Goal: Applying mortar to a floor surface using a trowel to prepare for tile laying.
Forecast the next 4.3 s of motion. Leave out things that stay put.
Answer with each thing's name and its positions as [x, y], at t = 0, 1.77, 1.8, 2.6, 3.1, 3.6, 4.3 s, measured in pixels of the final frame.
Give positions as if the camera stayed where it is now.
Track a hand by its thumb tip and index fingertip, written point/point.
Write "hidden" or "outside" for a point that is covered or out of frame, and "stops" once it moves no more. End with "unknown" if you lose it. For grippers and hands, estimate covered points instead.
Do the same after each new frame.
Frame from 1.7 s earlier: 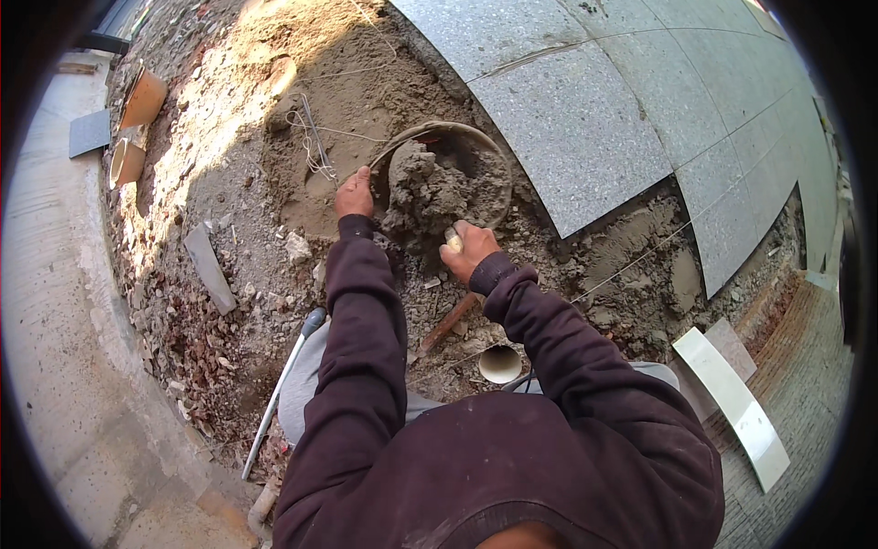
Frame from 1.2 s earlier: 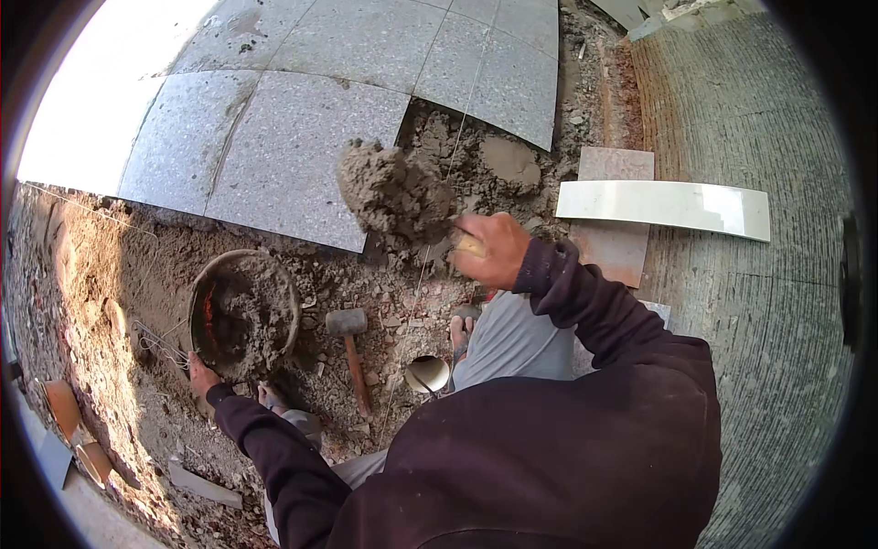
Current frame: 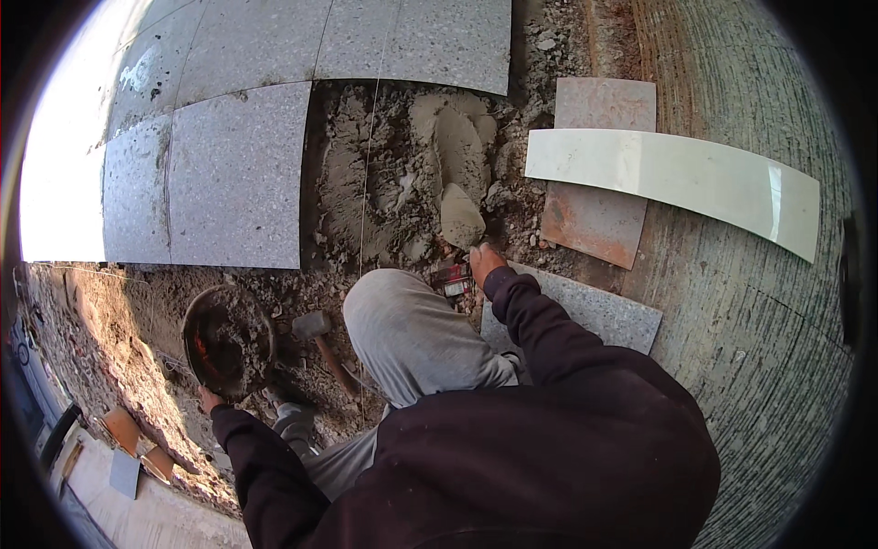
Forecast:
metal trowel with wooden handle: [464, 224] [174, 350] [187, 339] [252, 360] [245, 378] [438, 207] [274, 339]
left hand: [200, 384]/[202, 385] [209, 369]/[218, 365] [209, 370]/[219, 366] [222, 380]/[233, 377] [220, 380]/[225, 379] [223, 382]/[219, 381] [222, 379]/[232, 378]
right hand: [474, 247]/[481, 250] [201, 348]/[199, 335] [207, 333]/[204, 321] [265, 374]/[270, 365] [276, 385]/[279, 370] [470, 246]/[477, 232] [280, 340]/[279, 330]

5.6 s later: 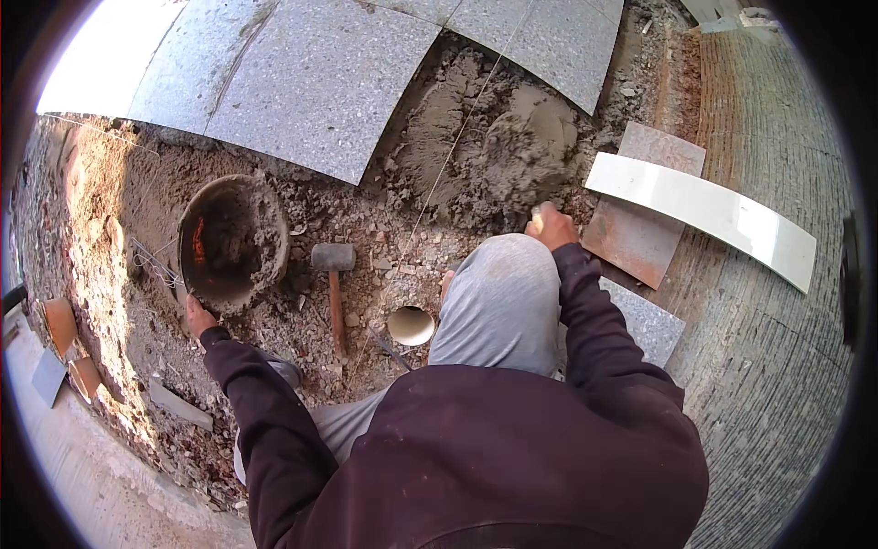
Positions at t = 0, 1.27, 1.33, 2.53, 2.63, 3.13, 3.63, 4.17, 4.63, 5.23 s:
metal trowel with wooden handle: [528, 199] [523, 171] [512, 189] [246, 216] [245, 168] [290, 246] [255, 277] [280, 272] [401, 170] [460, 121]
mortar-coated bucket: [233, 243] [237, 237] [237, 238] [244, 228] [245, 229] [248, 236] [248, 237] [234, 243] stops
left hand: [189, 295]/[189, 295] [194, 290]/[195, 293] [193, 289]/[194, 293] [205, 271]/[210, 271] [207, 272]/[213, 272] [222, 284]/[225, 284] [208, 293]/[219, 297] [192, 294]/[200, 295] stops
right hand: [536, 224]/[549, 221] [533, 195]/[535, 206] [522, 215]/[526, 225] [281, 194]/[282, 188] [285, 160]/[287, 154] [306, 267]/[311, 255] [278, 303]/[283, 289] [307, 304]/[315, 288] [415, 185]/[403, 193] [493, 143]/[505, 138]

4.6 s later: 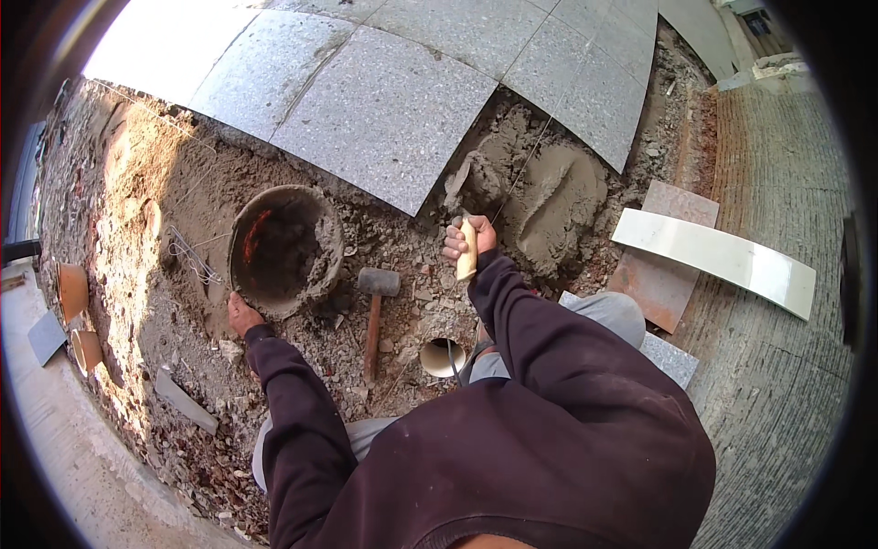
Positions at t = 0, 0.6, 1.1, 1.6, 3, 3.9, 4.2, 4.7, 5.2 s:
metal trowel with wooden handle: [461, 206] [508, 171] [503, 148] [474, 234] [326, 270] [578, 152] [577, 172] [575, 170] [572, 220]
left hand: [233, 292]/[235, 295] [231, 293]/[234, 298] [232, 292]/[236, 297] [232, 285]/[241, 292] [243, 293]/[245, 294] [420, 323]/[407, 307] [426, 333]/[415, 315] [424, 333]/[415, 312] [345, 267]/[331, 245]
right hand: [471, 222]/[461, 227] [536, 193]/[546, 190] [512, 156]/[516, 166] [492, 246]/[506, 247] [372, 283]/[371, 269] [580, 185]/[588, 176] [580, 192]/[577, 198] [577, 188]/[582, 189] [576, 242]/[575, 247]

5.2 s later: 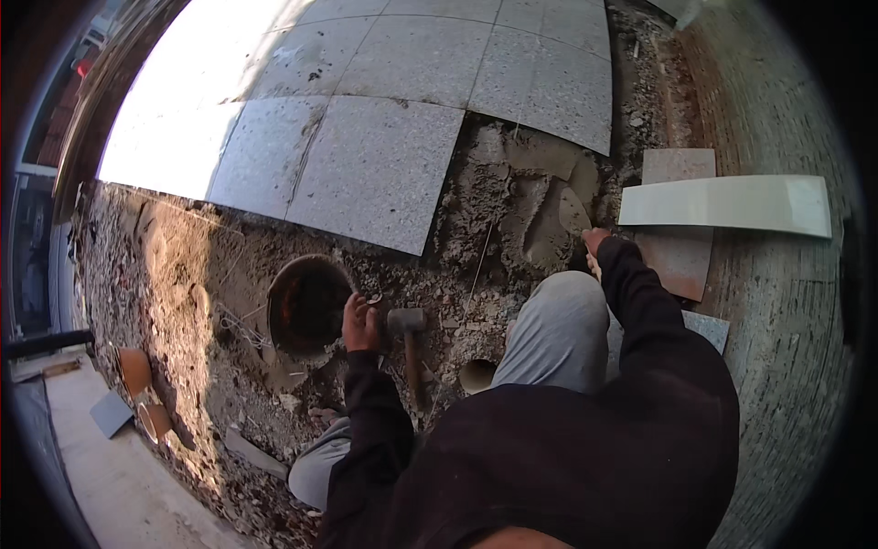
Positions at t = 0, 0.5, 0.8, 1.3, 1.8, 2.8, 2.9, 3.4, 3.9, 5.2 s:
metal trowel with wooden handle: [576, 217] [429, 199] [342, 266] [351, 294] [335, 333] [504, 139] [506, 127] [520, 146] [499, 144] [479, 204]
mortar-coated bucket: [311, 306] [327, 298] [335, 297] [330, 310] [326, 317] [313, 322] stops
left hand: [370, 313]/[355, 297] [273, 310]/[285, 319] [304, 293]/[307, 306] [287, 325]/[296, 334] [285, 349]/[297, 353] [437, 339]/[427, 325] [436, 349]/[429, 336] [450, 357]/[440, 345] [469, 351]/[458, 340] [348, 344]/[334, 335]
right hand: [585, 237]/[586, 242] [485, 224]/[480, 206] [364, 255]/[371, 252] [377, 300]/[373, 291] [358, 345]/[358, 335] [517, 182]/[525, 174] [511, 171]/[519, 160] [536, 166]/[542, 158] [513, 146]/[516, 155] [495, 216]/[499, 216]

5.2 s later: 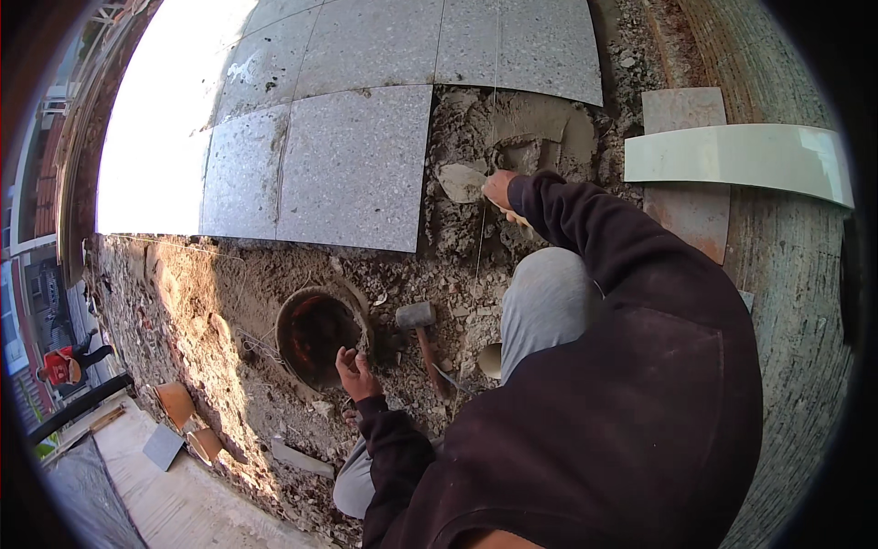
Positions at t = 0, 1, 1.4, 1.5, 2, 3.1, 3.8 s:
metal trowel with wooden handle: [468, 184] [479, 229] [512, 208] [517, 224] [444, 225] [358, 354] [436, 240]
mortar-coated bucket: [322, 338] [324, 334] [325, 334] [325, 333] [341, 315] [338, 334] [327, 341]
left hand: [359, 354]/[345, 346] [302, 377]/[297, 382] [300, 382]/[299, 387] [295, 377]/[296, 383] [306, 338]/[309, 340] [329, 380]/[336, 379] [313, 391]/[319, 389]
right hand: [487, 194]/[492, 192] [507, 221]/[510, 223] [540, 213]/[542, 214] [540, 232]/[547, 231] [492, 231]/[486, 216] [382, 357]/[379, 350] [502, 264]/[485, 236]

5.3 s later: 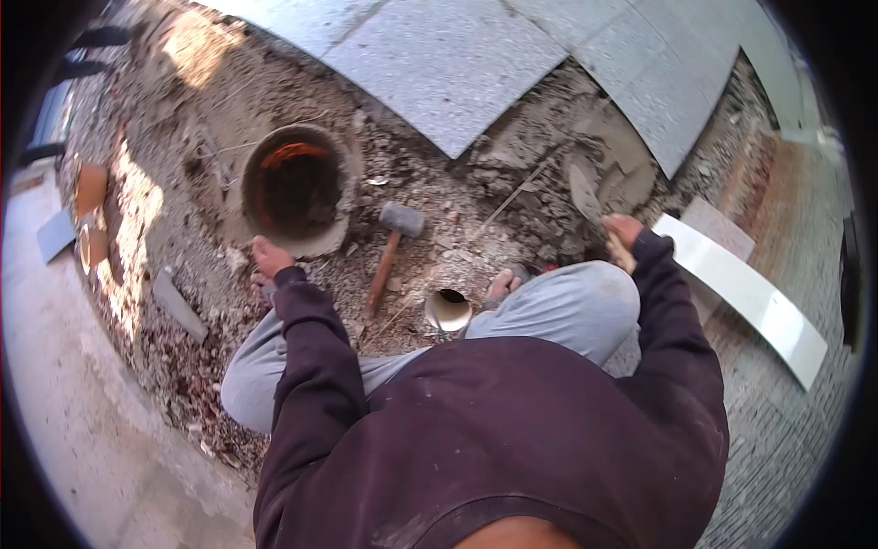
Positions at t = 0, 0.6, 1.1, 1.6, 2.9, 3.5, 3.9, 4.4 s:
metal trowel with wooden handle: [590, 202] [327, 143] [318, 174] [365, 158] [648, 220] [551, 224] [588, 241] [597, 246]
mortar-coated bucket: [298, 189] [319, 159] [316, 159] [321, 170] [288, 185] [286, 188] [292, 186] [297, 181]
left hand: [256, 236]/[256, 238] [282, 184]/[283, 189] [272, 167]/[275, 175] [309, 176]/[303, 166] [251, 235]/[253, 246] [253, 237]/[251, 245] [255, 234]/[254, 242] [255, 219]/[254, 221]
right hand: [600, 218]/[605, 234] [345, 163]/[349, 160] [346, 185]/[350, 182] [383, 176]/[378, 174] [647, 265]/[655, 239] [554, 267]/[561, 266] [610, 264]/[617, 263] [619, 266]/[627, 264]

